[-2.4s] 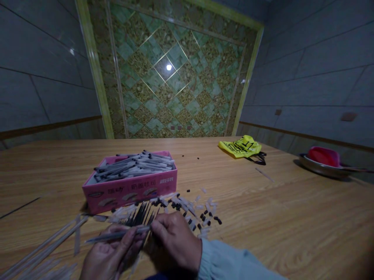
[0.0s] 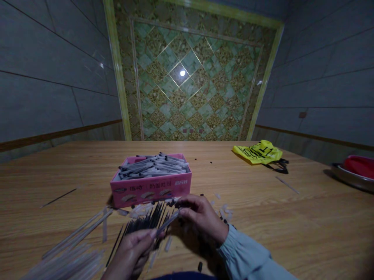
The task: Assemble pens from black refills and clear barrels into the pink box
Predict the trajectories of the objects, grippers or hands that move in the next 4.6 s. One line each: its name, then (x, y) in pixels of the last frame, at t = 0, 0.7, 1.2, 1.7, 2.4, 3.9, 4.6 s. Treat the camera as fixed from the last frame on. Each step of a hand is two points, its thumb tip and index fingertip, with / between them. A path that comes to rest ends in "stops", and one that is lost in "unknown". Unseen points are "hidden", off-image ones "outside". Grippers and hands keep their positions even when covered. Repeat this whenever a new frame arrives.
clear pen with black refill: (164, 226) (159, 231) (170, 163) hidden hidden hidden hidden
clear pen barrel: hidden hidden hidden hidden (145, 226) (142, 224) (138, 217)
right hand: (179, 211)/(175, 207) (176, 215)/(171, 215) (180, 164)/(179, 162) (183, 170)/(181, 167) (167, 233)/(161, 234) (175, 224)/(172, 222) (184, 198)/(182, 199)

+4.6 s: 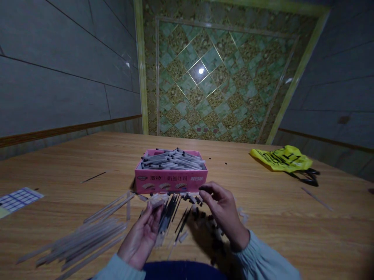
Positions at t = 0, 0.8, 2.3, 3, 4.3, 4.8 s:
clear pen barrel: (157, 204) (158, 204) (158, 204) (159, 204) (158, 204) (152, 211)
right hand: (200, 193)/(198, 194) (200, 213)/(195, 211) (196, 218)/(194, 215) (202, 215)/(197, 216) outside outside

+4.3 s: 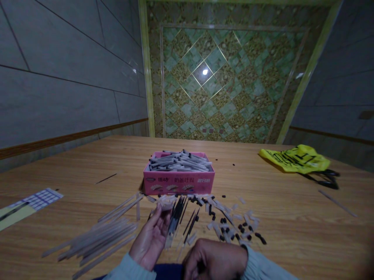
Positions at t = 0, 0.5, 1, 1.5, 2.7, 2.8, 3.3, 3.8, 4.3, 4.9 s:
clear pen barrel: (166, 205) (161, 212) (158, 218) (160, 219) (162, 219) (162, 219) (162, 219) (162, 218) (163, 219) (169, 215)
left hand: (162, 210)/(163, 204) (161, 207)/(165, 207) (161, 209)/(167, 210) (163, 210)/(170, 211) (164, 210)/(171, 212) (164, 210)/(172, 212) (164, 211)/(172, 212) (164, 211)/(172, 213) (165, 209)/(172, 212) (169, 215)/(169, 209)
right hand: outside outside outside outside outside outside outside outside (188, 238)/(183, 233) (192, 226)/(191, 217)

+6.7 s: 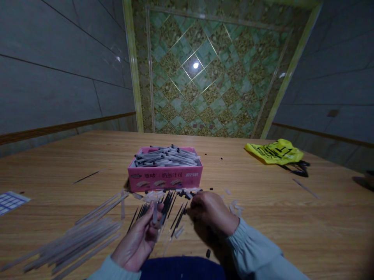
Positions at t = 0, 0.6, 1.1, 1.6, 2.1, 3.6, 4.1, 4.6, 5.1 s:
left hand: (154, 208)/(162, 206) (156, 208)/(161, 205) (157, 209)/(160, 205) (162, 210)/(161, 209) (164, 210)/(161, 209) (167, 209)/(160, 209) stops
right hand: (195, 212)/(191, 211) (181, 217)/(182, 215) (174, 220)/(175, 215) (176, 217)/(177, 212) (180, 216)/(180, 215) (178, 216)/(182, 221) (179, 213)/(184, 227) (177, 216)/(180, 221) (178, 213)/(182, 227)

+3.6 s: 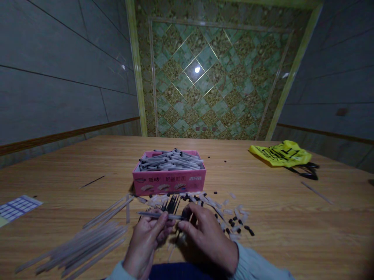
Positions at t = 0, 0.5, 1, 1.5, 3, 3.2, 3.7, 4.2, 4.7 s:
clear pen barrel: (161, 215) (163, 217) (162, 216) (162, 216) (178, 214) (179, 216) (179, 218) (179, 222) (193, 147)
small black pen end plug: (182, 219) (182, 219) (182, 219) hidden hidden hidden hidden hidden (181, 139)
left hand: (171, 213)/(164, 213) (171, 213)/(164, 213) (171, 214)/(164, 213) (171, 213)/(166, 214) (173, 214)/(176, 225) (172, 216)/(176, 229) (176, 221)/(178, 229) (176, 225)/(181, 224) (167, 217)/(168, 199)
right hand: (182, 221)/(186, 225) (183, 217)/(188, 231) (181, 221)/(185, 226) (182, 217)/(187, 231) (191, 203)/(189, 198) (191, 207)/(187, 204) (190, 208)/(188, 213) (192, 217)/(190, 219) (200, 153)/(199, 152)

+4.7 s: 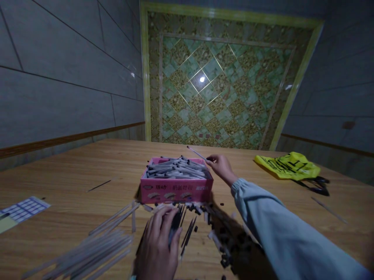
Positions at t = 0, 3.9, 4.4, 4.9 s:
left hand: (175, 228)/(177, 209) (183, 219)/(179, 214) (182, 218)/(179, 217) (182, 221)/(178, 220)

